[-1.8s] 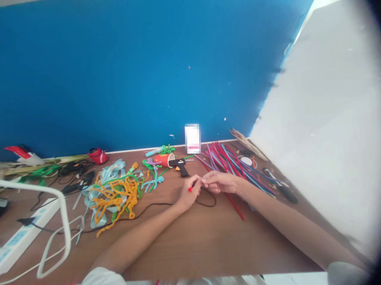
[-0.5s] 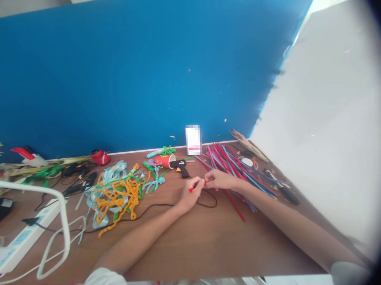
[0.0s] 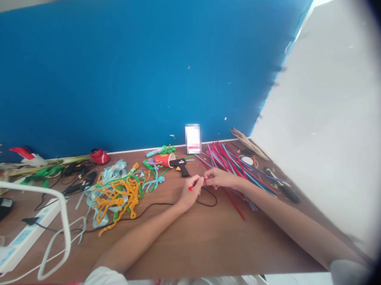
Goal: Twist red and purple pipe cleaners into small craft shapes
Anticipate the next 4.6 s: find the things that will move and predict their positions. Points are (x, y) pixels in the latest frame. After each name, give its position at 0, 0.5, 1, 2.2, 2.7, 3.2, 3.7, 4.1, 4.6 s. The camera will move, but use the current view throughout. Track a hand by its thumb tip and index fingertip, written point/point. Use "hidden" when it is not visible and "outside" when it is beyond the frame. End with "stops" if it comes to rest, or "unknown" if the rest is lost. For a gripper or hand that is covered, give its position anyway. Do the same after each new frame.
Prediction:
right hand: (203, 183)/(209, 184) (202, 182)/(204, 179) (202, 177)/(204, 182) (202, 174)/(204, 176) (205, 177)/(198, 178) (206, 176)/(200, 178) (205, 174)/(200, 174) (202, 172)/(208, 181) (200, 173)/(207, 182)

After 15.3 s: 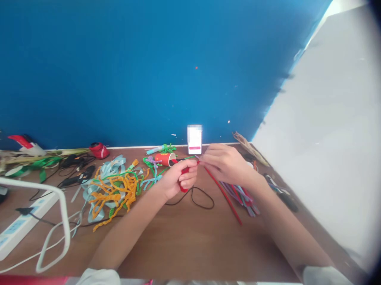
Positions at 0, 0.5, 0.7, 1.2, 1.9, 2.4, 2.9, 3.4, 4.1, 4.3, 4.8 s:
twisted red pipe cleaner shape: (186, 171) (200, 144) (199, 156) (196, 160) (199, 164) (194, 167) (198, 159) (195, 156) (196, 161) (196, 158) (190, 157)
left hand: (197, 161)/(190, 172) (204, 142)/(208, 141) (204, 149)/(208, 147) (208, 157)/(196, 166) (209, 153)/(210, 160) (211, 153)/(200, 165) (205, 152)/(210, 156) (210, 156)/(201, 165) (206, 152)/(206, 159) (207, 155)/(203, 165) (210, 153)/(204, 166)
right hand: (206, 161)/(207, 170) (214, 141)/(212, 151) (213, 147)/(216, 156) (220, 161)/(217, 171) (217, 153)/(218, 160) (215, 161)/(223, 174) (215, 150)/(217, 161) (216, 159)/(221, 170) (212, 149)/(211, 160) (211, 154)/(213, 162) (212, 158)/(213, 166)

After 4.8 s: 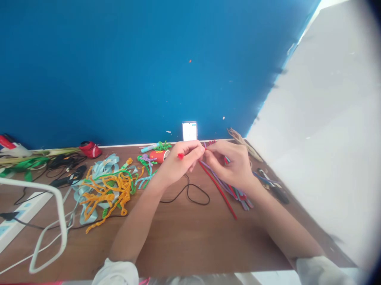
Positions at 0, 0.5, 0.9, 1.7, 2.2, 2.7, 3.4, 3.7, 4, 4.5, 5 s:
twisted red pipe cleaner shape: (184, 154) (190, 154) (190, 160) (189, 150) (199, 144) (194, 140) (194, 143) (196, 144) (200, 145) stops
left hand: (204, 149)/(198, 163) (202, 147)/(205, 147) (201, 150)/(206, 152) (205, 147)/(202, 158) (202, 150)/(201, 155) (196, 141)/(196, 152) (195, 151)/(194, 148) (194, 147)/(195, 153) (198, 149)/(199, 155) (202, 154)/(202, 149) (198, 156)/(201, 157)
right hand: (207, 154)/(208, 163) (207, 145)/(208, 159) (207, 149)/(210, 160) (206, 154)/(213, 163) (218, 140)/(220, 151) (216, 136)/(212, 139) (209, 144)/(207, 148) (204, 150)/(201, 154) (201, 151)/(198, 156) (204, 148)/(205, 159) (202, 153)/(205, 163)

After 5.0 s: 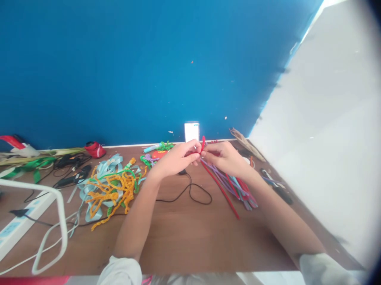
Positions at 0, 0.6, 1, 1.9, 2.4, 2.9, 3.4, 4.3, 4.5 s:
twisted red pipe cleaner shape: (202, 146) (202, 143) (200, 142) (197, 145) (194, 142) (197, 141) (188, 139) stops
left hand: (199, 156)/(202, 157) (203, 149)/(203, 152) (198, 145)/(198, 152) (202, 144)/(202, 145) (202, 144)/(198, 144) (199, 142)/(195, 147) (196, 142)/(192, 141) (194, 137)/(195, 141) (194, 137)/(194, 141)
right hand: (203, 153)/(206, 163) (206, 147)/(205, 155) (205, 152)/(206, 158) (204, 150)/(202, 157) (202, 149)/(201, 156) (212, 142)/(210, 149) (210, 148)/(210, 154) unknown

